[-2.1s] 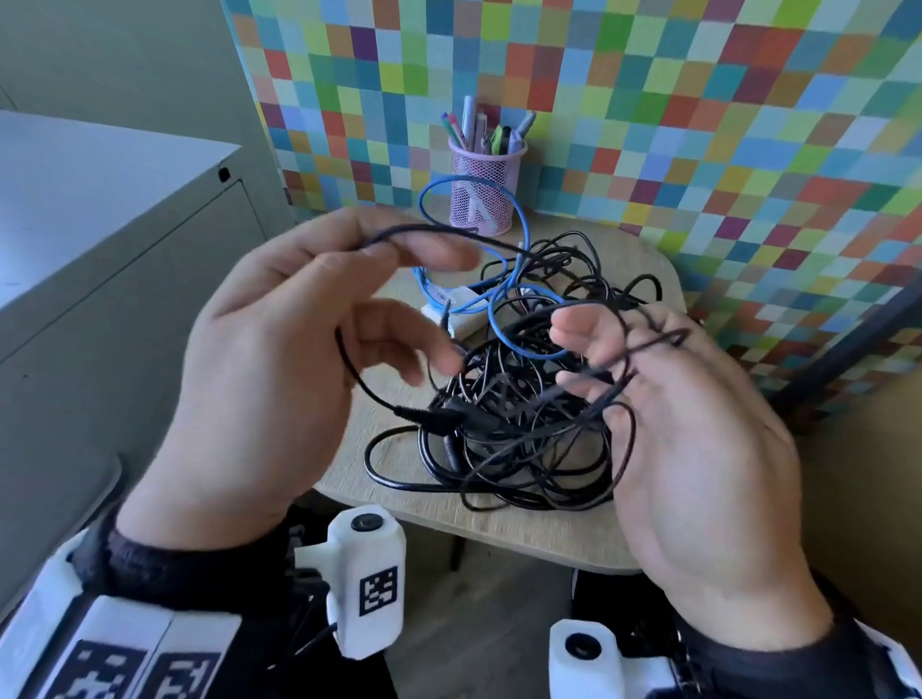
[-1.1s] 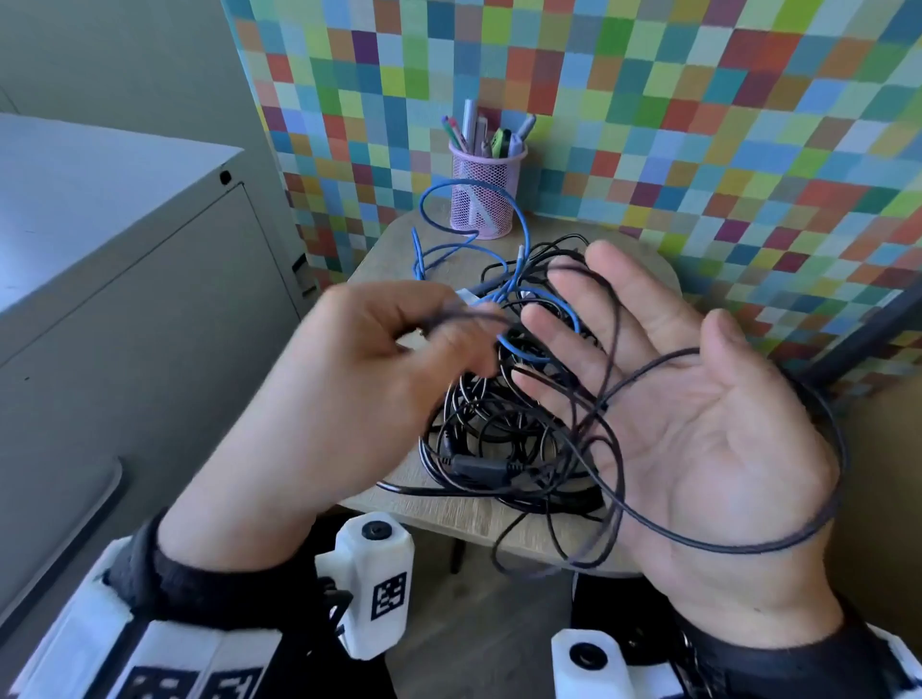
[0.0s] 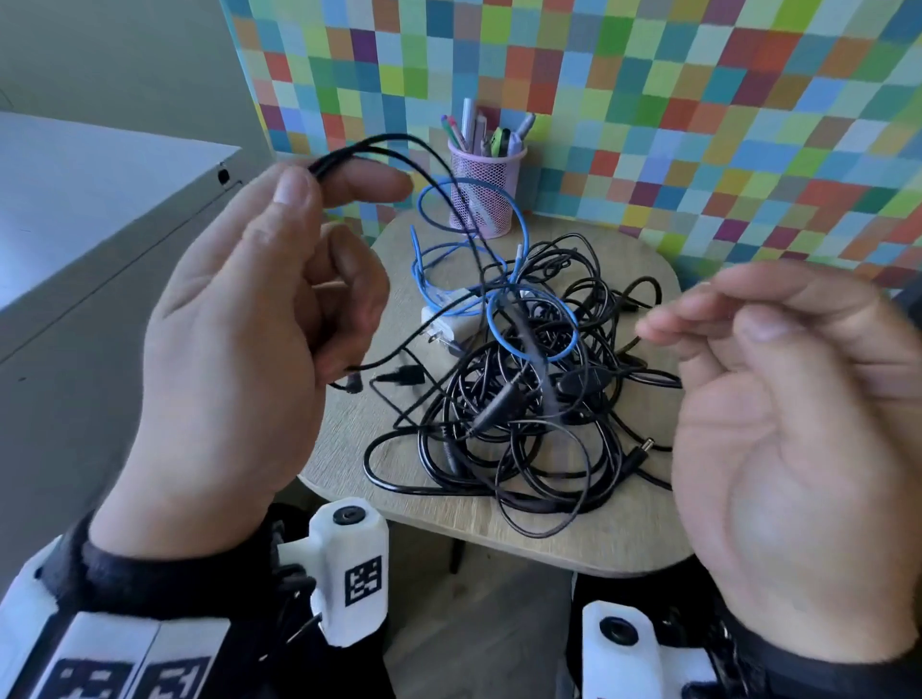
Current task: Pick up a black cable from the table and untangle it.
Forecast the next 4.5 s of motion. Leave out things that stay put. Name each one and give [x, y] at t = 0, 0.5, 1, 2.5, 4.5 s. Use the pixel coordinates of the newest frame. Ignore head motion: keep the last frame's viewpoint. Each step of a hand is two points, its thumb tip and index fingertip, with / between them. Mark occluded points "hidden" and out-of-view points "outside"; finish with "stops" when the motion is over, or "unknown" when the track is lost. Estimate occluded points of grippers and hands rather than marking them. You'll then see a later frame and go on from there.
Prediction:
thin black cable: [504, 317] [482, 360] [513, 329] [555, 377] [549, 329]
right hand: [706, 333]/[709, 289] [647, 317]/[619, 316] [847, 285]/[615, 296] [770, 290]/[608, 308] [577, 373]/[587, 309]

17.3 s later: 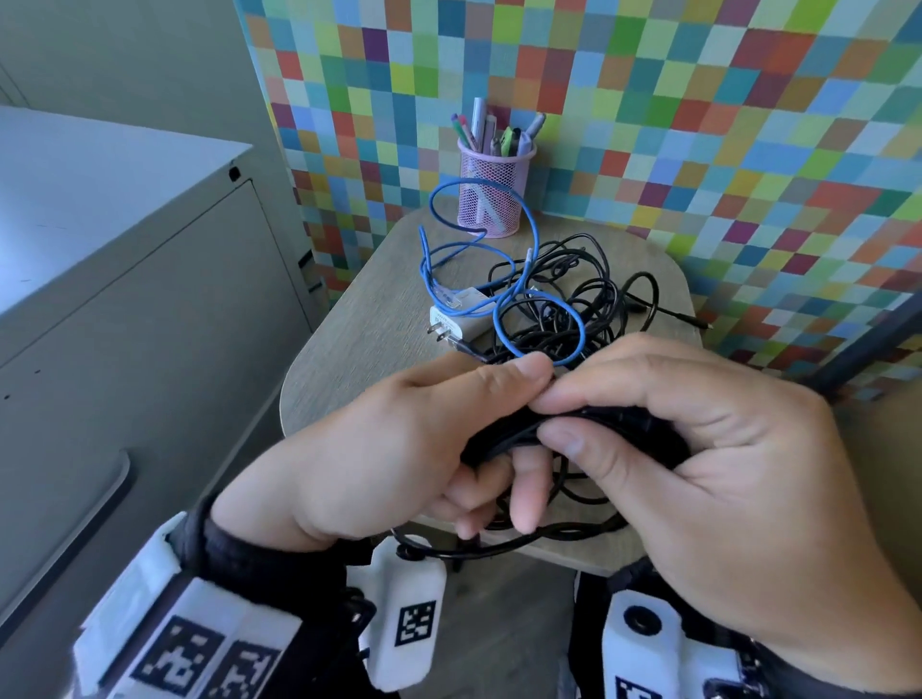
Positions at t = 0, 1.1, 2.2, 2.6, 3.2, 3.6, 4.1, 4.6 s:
thin black cable: [533, 428] [558, 417] [527, 357] [541, 375] [566, 387] [574, 409] [551, 394] [560, 385]
left hand: [541, 369]/[526, 518] [524, 359]/[519, 374] [477, 308]/[479, 336] [501, 339]/[532, 333] [525, 343]/[565, 303] [568, 403]/[567, 313] [518, 372]/[545, 324] [527, 369]/[550, 315]
right hand: [544, 435]/[544, 435] [602, 372]/[589, 360] [532, 386]/[525, 365] [546, 413]/[562, 364] [569, 387]/[571, 371] [584, 383]/[588, 368] [575, 404]/[564, 376] [599, 382]/[669, 417]

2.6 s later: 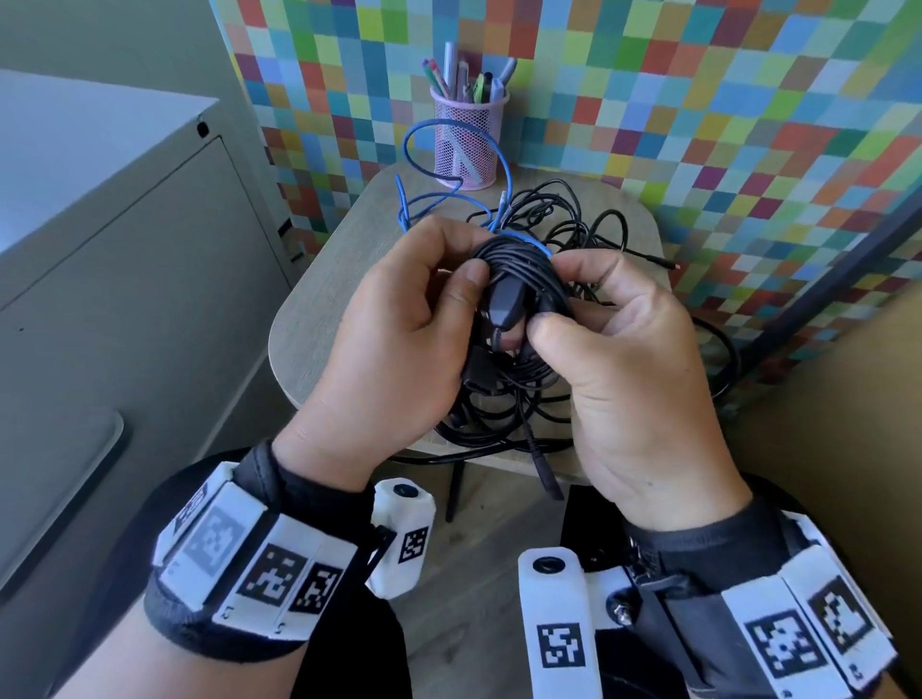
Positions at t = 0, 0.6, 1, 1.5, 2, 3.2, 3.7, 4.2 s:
thin black cable: [511, 295] [535, 306] [542, 324] [522, 316] [530, 305] [487, 253] [474, 267] [524, 312]
left hand: [474, 264]/[501, 255] [495, 264]/[532, 226] [535, 315]/[534, 236] [492, 299]/[516, 253] [499, 293]/[519, 240] [432, 246]/[456, 188] [419, 245]/[460, 209] [489, 277]/[528, 235]
right hand: [518, 333]/[531, 284] [539, 308]/[539, 292] [551, 303]/[554, 286] [542, 319]/[533, 295] [565, 300]/[626, 325] [659, 228]/[635, 299] [644, 285]/[583, 296] [543, 301]/[547, 338]

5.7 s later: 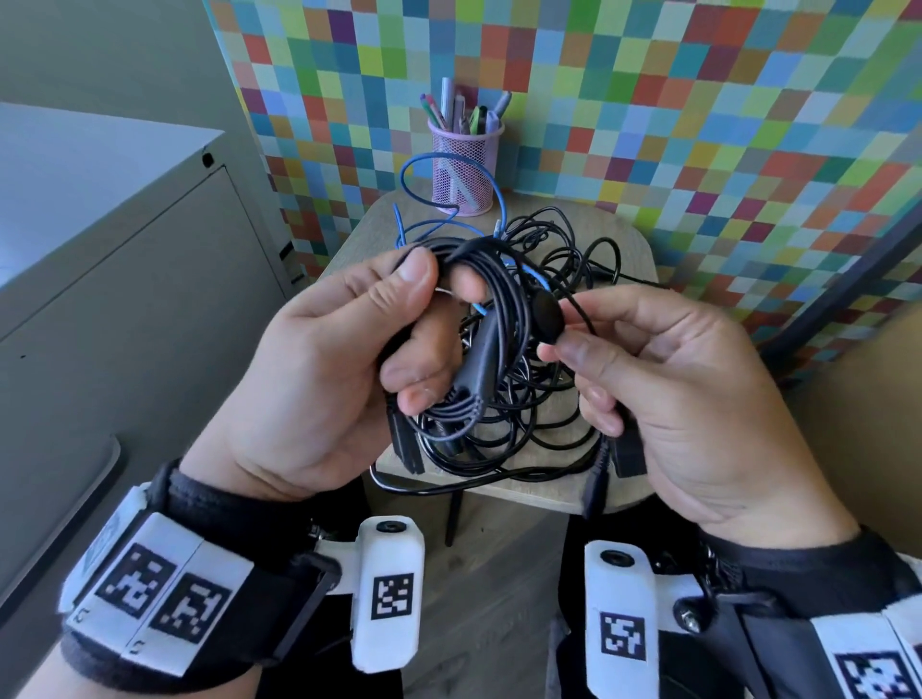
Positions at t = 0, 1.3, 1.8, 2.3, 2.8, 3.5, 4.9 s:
thin black cable: [487, 339] [506, 341] [515, 333] [515, 343] [515, 339] [494, 325] [492, 304]
left hand: [423, 267]/[476, 307] [453, 279]/[488, 312] [458, 288]/[491, 314] [468, 289]/[493, 325] [468, 285]/[493, 325] [430, 270]/[453, 296] [470, 264]/[496, 296]
right hand: [562, 352]/[557, 316] [551, 322]/[560, 319] [532, 335]/[526, 339] [540, 327]/[525, 321] [610, 289]/[545, 307] [605, 292]/[600, 287] [513, 339]/[513, 303]

